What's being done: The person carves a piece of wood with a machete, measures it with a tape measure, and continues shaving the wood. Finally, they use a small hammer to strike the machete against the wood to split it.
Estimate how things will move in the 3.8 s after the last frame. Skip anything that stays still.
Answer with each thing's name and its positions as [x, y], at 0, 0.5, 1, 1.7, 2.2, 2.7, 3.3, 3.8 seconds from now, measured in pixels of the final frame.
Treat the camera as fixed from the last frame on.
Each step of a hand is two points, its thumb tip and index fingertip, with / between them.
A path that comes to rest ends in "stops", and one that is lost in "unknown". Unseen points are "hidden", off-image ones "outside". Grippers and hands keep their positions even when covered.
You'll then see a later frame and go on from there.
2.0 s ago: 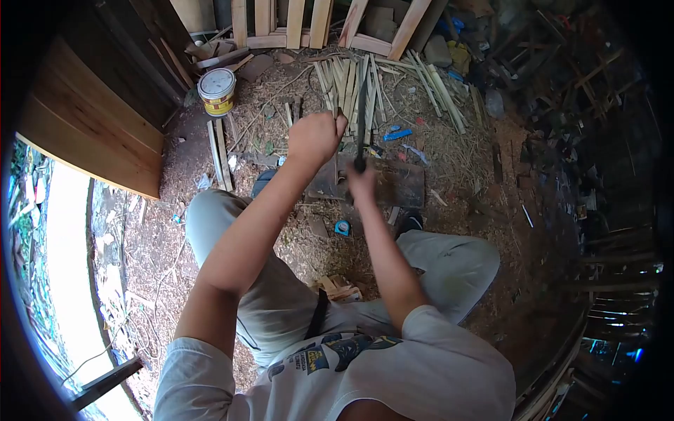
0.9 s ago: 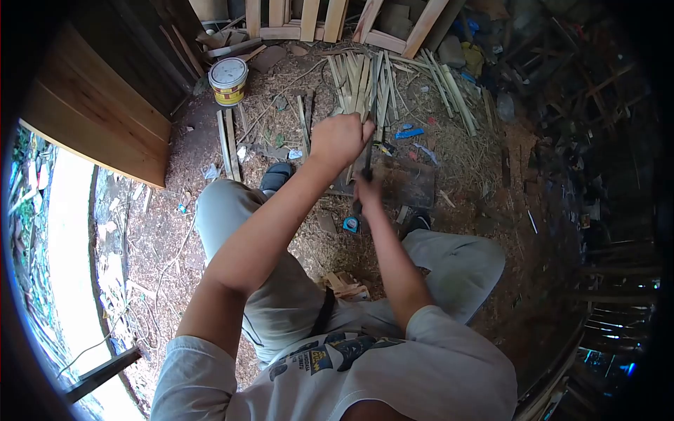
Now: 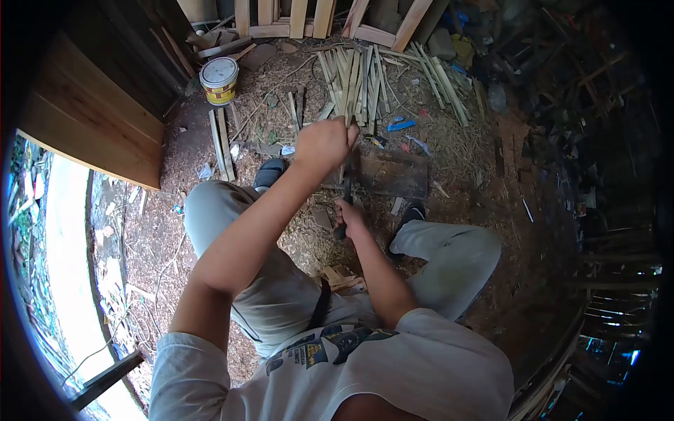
machete with black handle: [347, 193] [436, 98] [347, 197] [348, 178] [372, 115] [349, 185] [346, 200] [363, 125]
flat bamboo strip: [345, 153] [341, 158] [345, 171] [339, 146] [340, 140] [343, 144] [338, 135] [328, 133]
left hand: [356, 127]/[339, 135] [351, 120]/[337, 129] [356, 145]/[336, 152] [345, 123]/[329, 131] [347, 97]/[333, 110] [353, 102]/[338, 115] [339, 105]/[325, 116] [326, 105]/[313, 113]
right hand: [336, 200]/[340, 207] [371, 141]/[371, 152] [338, 224]/[342, 225] [337, 188]/[341, 196] [358, 138]/[361, 146] [339, 206]/[341, 213] [340, 228]/[345, 230] [351, 161]/[354, 166]

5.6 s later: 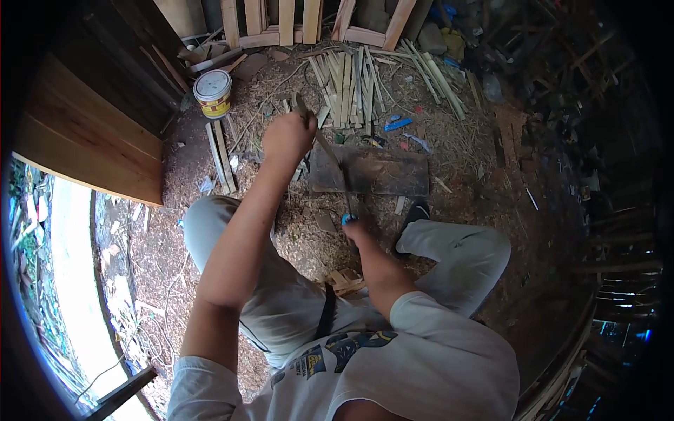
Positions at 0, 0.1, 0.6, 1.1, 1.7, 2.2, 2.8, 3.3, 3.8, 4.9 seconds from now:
machete with black handle: [348, 200] [348, 205] [352, 214] [354, 195] [364, 117] [411, 77] [428, 80] [424, 85] [430, 90] [421, 62]
flat bamboo strip: [320, 137] [319, 137] [300, 133] [303, 129] [329, 131] [341, 149] [380, 138] [397, 135] [401, 139] [350, 101]
left hand: [313, 121]/[304, 127] [313, 122]/[304, 128] [282, 108]/[279, 115] [254, 95]/[273, 93] [328, 90]/[326, 96] [366, 108]/[352, 108] [389, 109]/[375, 106] [395, 106]/[388, 107] [403, 111]/[398, 114] [348, 73]/[341, 68]
right hand: [341, 223]/[346, 230] [346, 238]/[351, 246] [350, 247]/[356, 253] [346, 212]/[352, 216] [350, 153]/[348, 165] [423, 97]/[391, 116] [435, 115]/[411, 134] [432, 119]/[415, 142] [437, 124]/[417, 142] [391, 76]/[392, 82]

